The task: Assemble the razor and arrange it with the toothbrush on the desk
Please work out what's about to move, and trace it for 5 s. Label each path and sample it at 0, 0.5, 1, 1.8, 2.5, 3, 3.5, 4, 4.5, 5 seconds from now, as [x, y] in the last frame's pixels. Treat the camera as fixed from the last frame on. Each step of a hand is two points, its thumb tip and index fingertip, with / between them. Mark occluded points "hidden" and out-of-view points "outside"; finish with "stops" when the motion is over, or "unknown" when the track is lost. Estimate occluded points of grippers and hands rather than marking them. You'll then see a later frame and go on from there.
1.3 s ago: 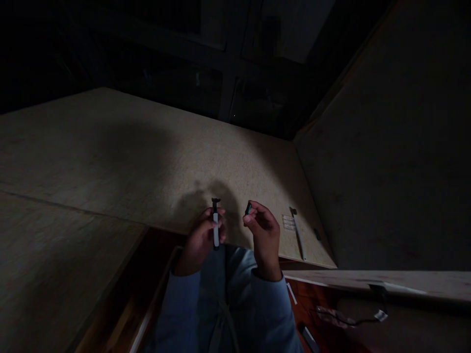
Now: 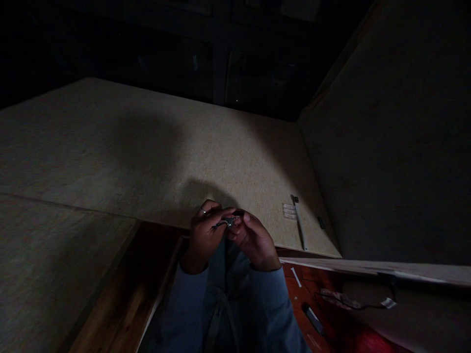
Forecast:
silver and black razor handle: [222, 224] [225, 227] [224, 220] [237, 223] [236, 222] [239, 228] stops
razor blade cartridge: [238, 213] [239, 221] [250, 212] [258, 219] [257, 220] [257, 222] [255, 224] stops
left hand: [225, 215]/[236, 210] [225, 219]/[238, 218] [223, 204]/[236, 211] [240, 221]/[239, 237] [238, 222]/[234, 237] [240, 228]/[234, 242] [239, 226]/[231, 240] [244, 227]/[235, 240] stops
right hand: [243, 214]/[238, 220] [244, 223]/[236, 220] [250, 220]/[249, 205] [262, 231]/[254, 209] [261, 234]/[253, 211] [261, 236]/[253, 211] [261, 240]/[252, 213] [257, 237]/[250, 212] stops

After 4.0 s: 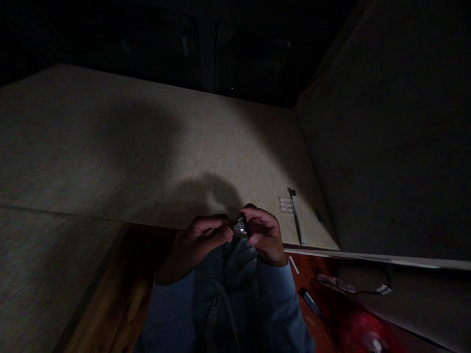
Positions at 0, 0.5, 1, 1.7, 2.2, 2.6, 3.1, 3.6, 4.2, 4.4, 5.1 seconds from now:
silver and black razor handle: [230, 228] [230, 228] [230, 227] [230, 227] [231, 224] [234, 222] [236, 219] [237, 216] [251, 221] [256, 219] [263, 235]
razor blade cartridge: [245, 225] [244, 224] [243, 223] [243, 224] [243, 220] [247, 217] [249, 214] [250, 211] [263, 216] [268, 211] [268, 206]
left hand: [235, 230]/[227, 243] [233, 228]/[228, 242] [234, 231]/[229, 242] [234, 232]/[236, 236] [237, 229]/[243, 233] [239, 225]/[236, 240] [240, 222]/[239, 232] [246, 216]/[239, 229] [256, 220]/[251, 234] [263, 217]/[259, 226] [274, 222]/[265, 217]
right hand: [249, 242]/[242, 212] [248, 241]/[242, 213] [248, 241]/[241, 214] [247, 240]/[240, 214] [246, 235]/[242, 213] [248, 230]/[243, 210] [252, 227]/[245, 208] [255, 223]/[246, 205] [269, 230]/[258, 208] [277, 226]/[268, 205] [273, 230]/[267, 220]

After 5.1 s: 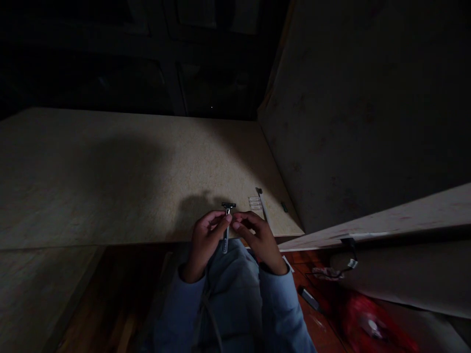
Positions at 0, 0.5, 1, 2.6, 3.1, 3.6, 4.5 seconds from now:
silver and black razor handle: [227, 230] [237, 214] [244, 206] [251, 205] stops
razor blade cartridge: [229, 205] [233, 197] [242, 191] [244, 191] stops
left hand: [232, 216]/[230, 215] [240, 202]/[240, 205] [246, 195]/[243, 196] [254, 205]/[252, 197] [257, 206]/[257, 200] [255, 206]/[259, 205] [251, 206]/[255, 198]
right hand: [234, 224]/[231, 217] [253, 224]/[250, 217] [270, 211]/[264, 202] [273, 187]/[275, 182] [269, 214]/[266, 214] [271, 212]/[267, 213] [271, 216]/[270, 212]

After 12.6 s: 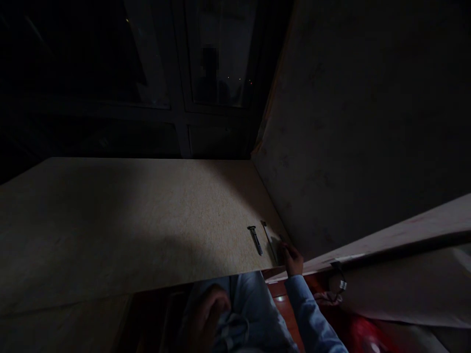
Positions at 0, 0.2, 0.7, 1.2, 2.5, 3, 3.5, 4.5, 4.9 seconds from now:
left hand: [220, 302]/[223, 312] [220, 270]/[222, 278] [216, 246]/[218, 247] stops
right hand: [283, 246]/[281, 246] [283, 246]/[281, 246] [281, 247]/[279, 250] [281, 246]/[280, 250] [283, 244]/[281, 244] [272, 223]/[273, 218] [272, 234]/[277, 227] [275, 237]/[277, 232] [277, 238]/[277, 233]

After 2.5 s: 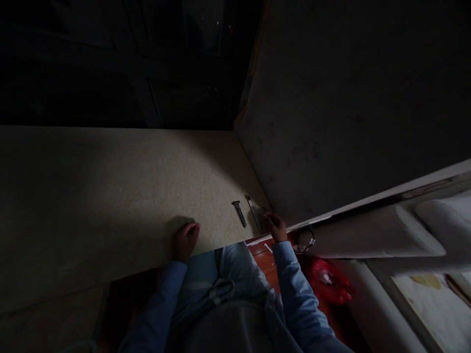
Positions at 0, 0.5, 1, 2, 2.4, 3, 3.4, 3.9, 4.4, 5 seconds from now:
silver and black razor handle: [241, 215] [241, 215] [241, 215] [241, 215] [241, 215] [240, 214] [226, 218] [193, 230] [183, 236] [171, 245]
razor blade cartridge: [235, 203] [235, 203] [235, 203] [235, 203] [235, 203] [236, 203] [222, 207] [190, 218] [183, 222] [174, 227]
clear plastic cartridge case: [263, 215] hidden hidden hidden hidden [253, 207] stops
right hand: [266, 215]/[264, 215] [255, 196]/[256, 192] [255, 207]/[259, 200] [257, 209]/[259, 204] [260, 210]/[260, 205] [243, 216]/[243, 217] [230, 223]/[229, 224] [195, 238]/[200, 238] [192, 242]/[192, 240] [195, 238]/[196, 232]

